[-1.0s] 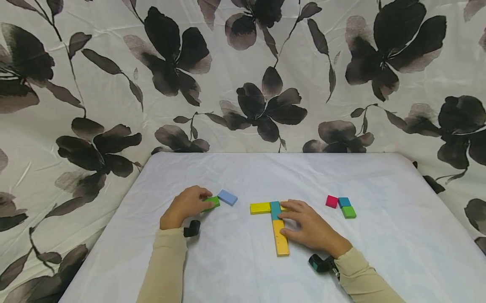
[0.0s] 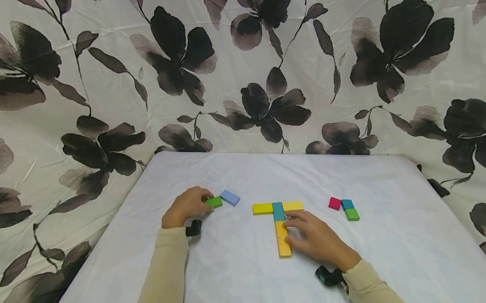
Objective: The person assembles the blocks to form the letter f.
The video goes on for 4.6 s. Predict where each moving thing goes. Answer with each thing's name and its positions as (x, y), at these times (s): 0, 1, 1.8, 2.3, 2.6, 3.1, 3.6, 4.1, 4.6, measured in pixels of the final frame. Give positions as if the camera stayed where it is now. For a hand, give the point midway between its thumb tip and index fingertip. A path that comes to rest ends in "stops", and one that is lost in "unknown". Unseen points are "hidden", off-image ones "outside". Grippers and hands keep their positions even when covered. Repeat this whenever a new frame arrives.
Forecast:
green rectangular block: (214, 202) (220, 199) (229, 193) (238, 192) (243, 192) (248, 192) (255, 190) (257, 190) (260, 190)
left hand: (207, 203) (214, 200) (223, 193) (232, 193) (238, 191) (244, 189) (250, 187) (255, 186) (258, 186)

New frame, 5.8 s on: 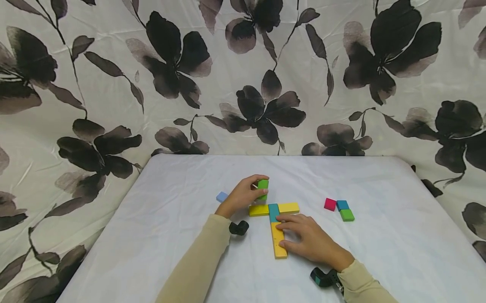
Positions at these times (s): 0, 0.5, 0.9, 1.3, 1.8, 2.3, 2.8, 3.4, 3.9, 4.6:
green rectangular block: (263, 189) (267, 192) (269, 192) stops

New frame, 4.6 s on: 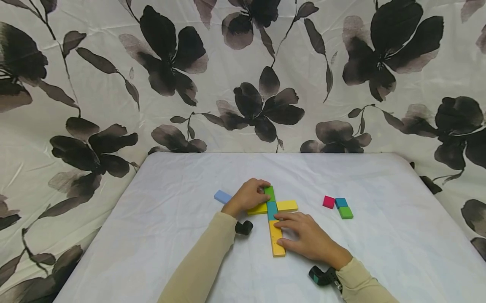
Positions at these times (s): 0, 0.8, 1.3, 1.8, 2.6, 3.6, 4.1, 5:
left hand: (263, 190) (263, 192) (263, 192) (260, 190) (238, 183) (215, 186) (219, 191) (220, 193)

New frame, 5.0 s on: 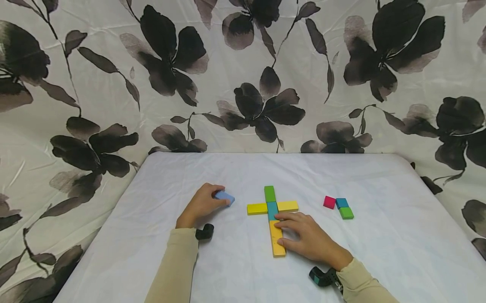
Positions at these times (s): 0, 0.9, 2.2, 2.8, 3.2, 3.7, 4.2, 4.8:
light blue rectangular block: (225, 198) (224, 199) (222, 200) (225, 198) (227, 196) (232, 194) (236, 193) (245, 187)
left hand: (221, 193) (220, 196) (217, 197) (218, 195) (219, 195) (224, 192) (229, 188) (240, 183)

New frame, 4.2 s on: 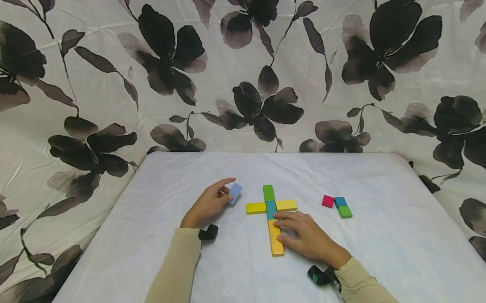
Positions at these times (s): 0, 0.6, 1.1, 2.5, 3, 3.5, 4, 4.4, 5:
light blue rectangular block: (235, 193) (244, 186) (251, 181) (270, 174) stops
left hand: (228, 187) (239, 182) (245, 176) (262, 169) stops

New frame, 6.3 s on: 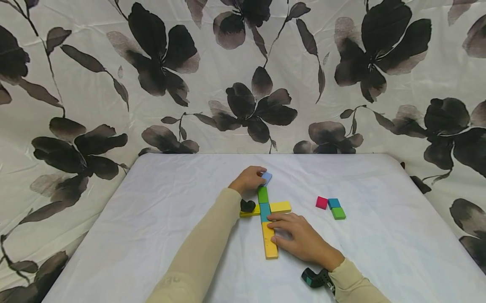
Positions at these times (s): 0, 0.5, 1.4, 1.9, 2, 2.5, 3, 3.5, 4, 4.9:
left hand: (259, 175) (255, 172) (252, 198) (254, 212) (254, 212) (260, 220) (260, 223) stops
right hand: (261, 231) (261, 231) (261, 231) (261, 231) (262, 231) (265, 226) (283, 212) (318, 198) (328, 205) (327, 213)

